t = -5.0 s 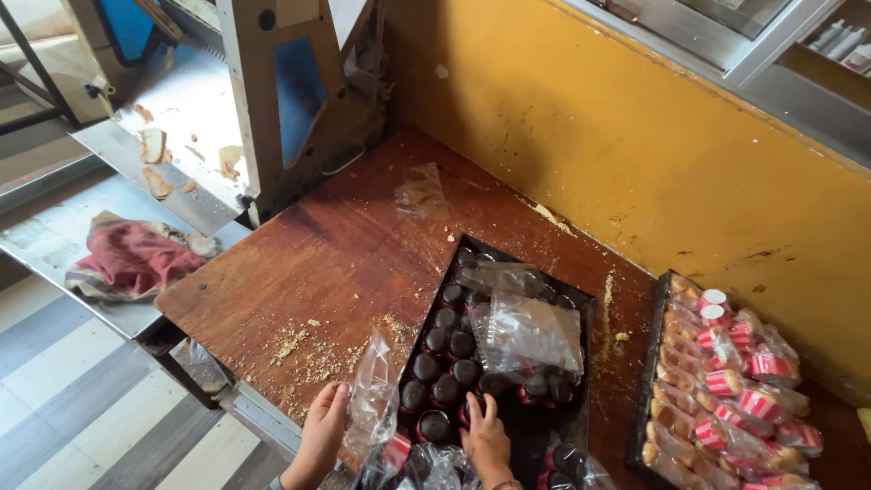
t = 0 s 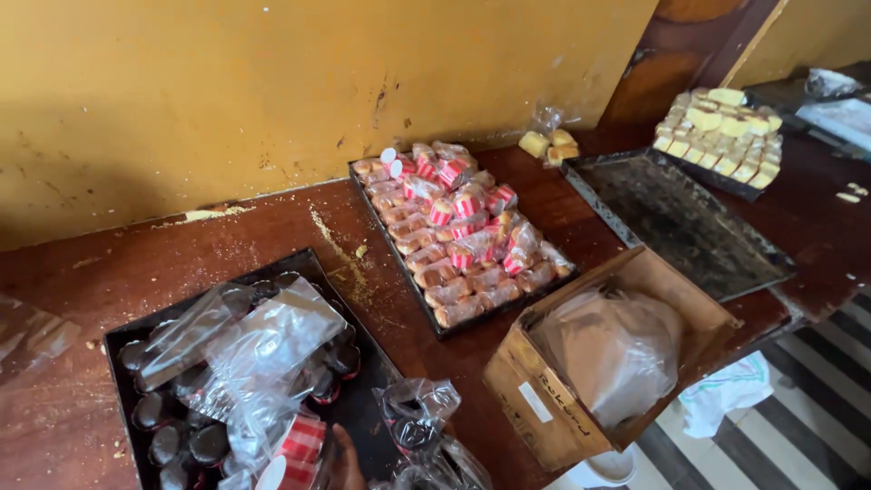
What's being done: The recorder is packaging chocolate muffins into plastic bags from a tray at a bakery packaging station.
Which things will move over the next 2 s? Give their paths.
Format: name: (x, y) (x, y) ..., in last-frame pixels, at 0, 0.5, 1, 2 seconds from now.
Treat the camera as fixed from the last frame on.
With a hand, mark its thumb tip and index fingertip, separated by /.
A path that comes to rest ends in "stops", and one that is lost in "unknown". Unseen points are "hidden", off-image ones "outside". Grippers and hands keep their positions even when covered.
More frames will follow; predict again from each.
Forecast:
clear plastic bag: (299, 456) (279, 484) (335, 464) outside
chocolate muffins in red striped cups: (294, 453) (270, 479) (315, 434) (325, 467)
left hand: (300, 458)/(299, 429) outside outside outside

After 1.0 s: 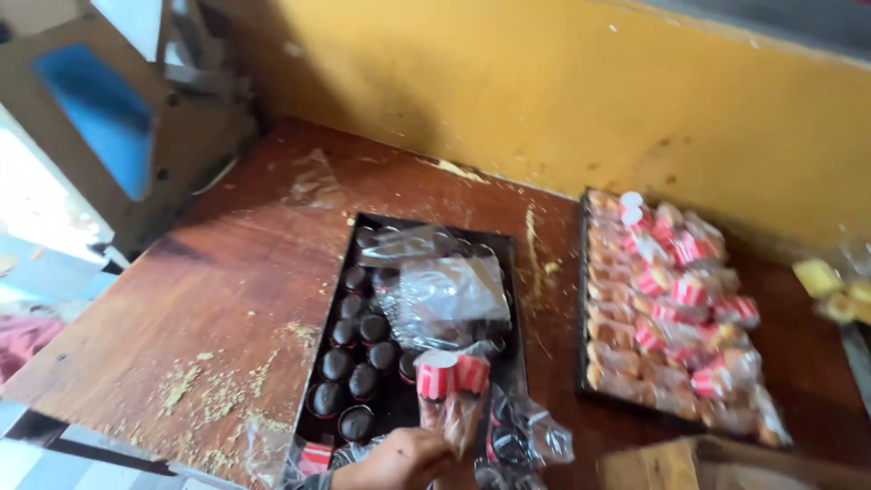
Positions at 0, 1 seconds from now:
clear plastic bag: (452, 408) (431, 433)
chocolate muffins in red striped cups: (452, 374) (432, 407)
left hand: (440, 463)/(445, 454) outside/(425, 472)
right hand: (443, 479)/(486, 443) (439, 420)/(454, 392)

